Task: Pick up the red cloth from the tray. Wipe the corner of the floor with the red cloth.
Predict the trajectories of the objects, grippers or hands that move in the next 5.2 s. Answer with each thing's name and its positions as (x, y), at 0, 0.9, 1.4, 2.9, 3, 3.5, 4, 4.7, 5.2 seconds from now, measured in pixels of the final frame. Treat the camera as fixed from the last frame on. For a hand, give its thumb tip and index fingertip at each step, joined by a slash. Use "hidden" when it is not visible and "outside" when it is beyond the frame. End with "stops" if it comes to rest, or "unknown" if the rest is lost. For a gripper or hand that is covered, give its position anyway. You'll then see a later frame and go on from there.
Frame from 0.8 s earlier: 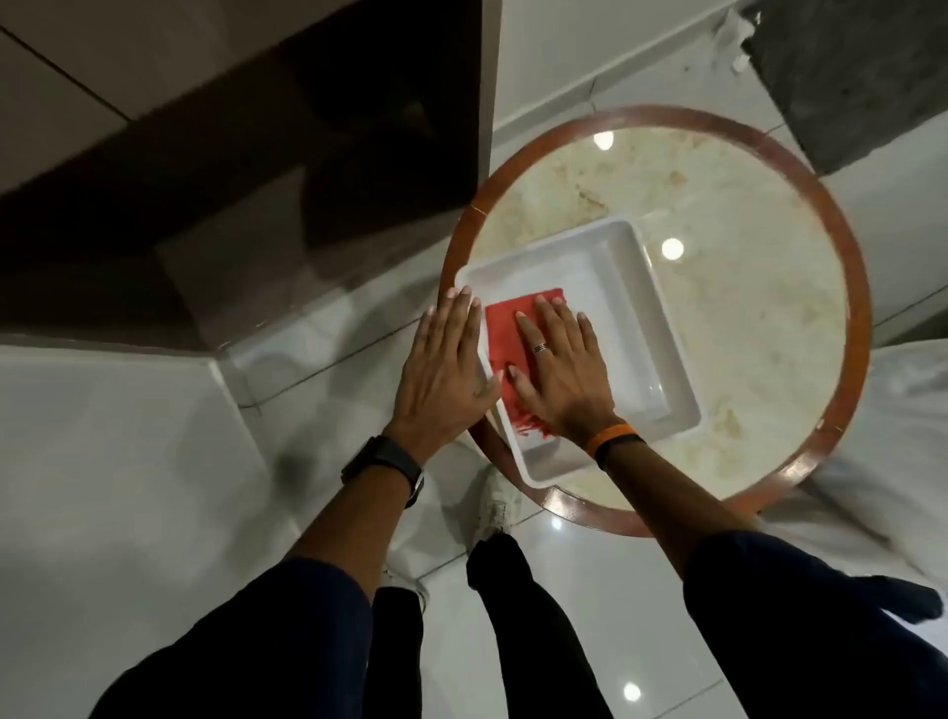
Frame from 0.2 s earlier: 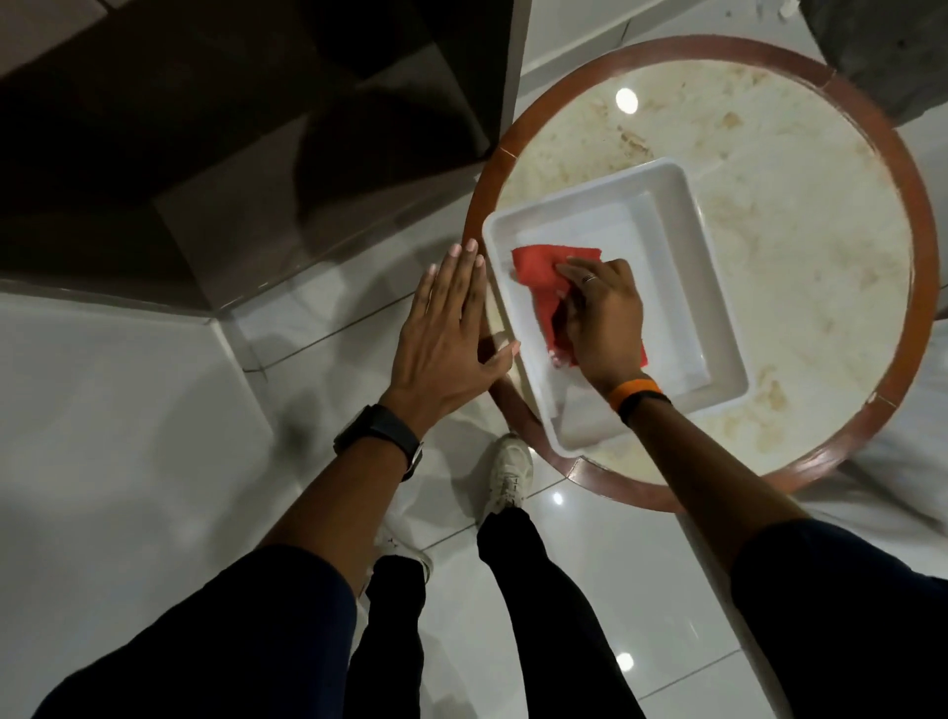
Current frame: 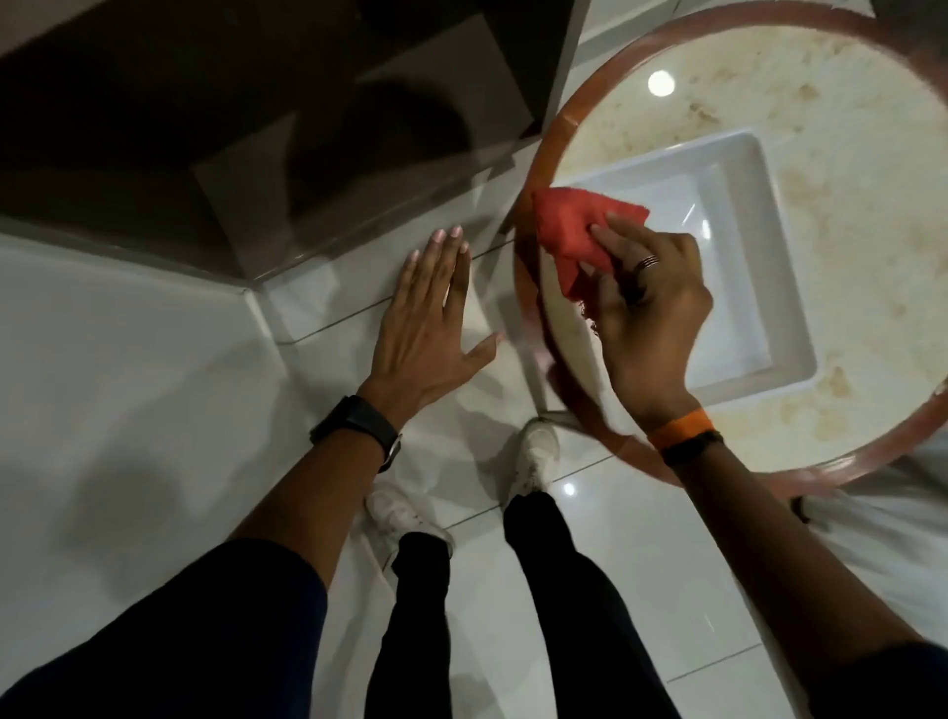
red cloth: (584, 245) (316, 430) (296, 392) (323, 451) (319, 444) (333, 466) (338, 489) (367, 483) (370, 400)
left hand: (501, 327)/(454, 244) (279, 434)/(273, 376) (275, 414)/(274, 367) (296, 466)/(291, 406) (299, 470)/(294, 410) (310, 490)/(304, 430) (312, 497)/(307, 435) (334, 500)/(318, 464) (353, 413)/(360, 402)
right hand: (610, 264)/(607, 223) (316, 419)/(317, 402) (286, 389)/(292, 373) (315, 442)/(319, 430) (317, 439)/(319, 429) (324, 462)/(335, 449) (329, 482)/(342, 469) (379, 455)/(357, 462) (382, 382)/(366, 376)

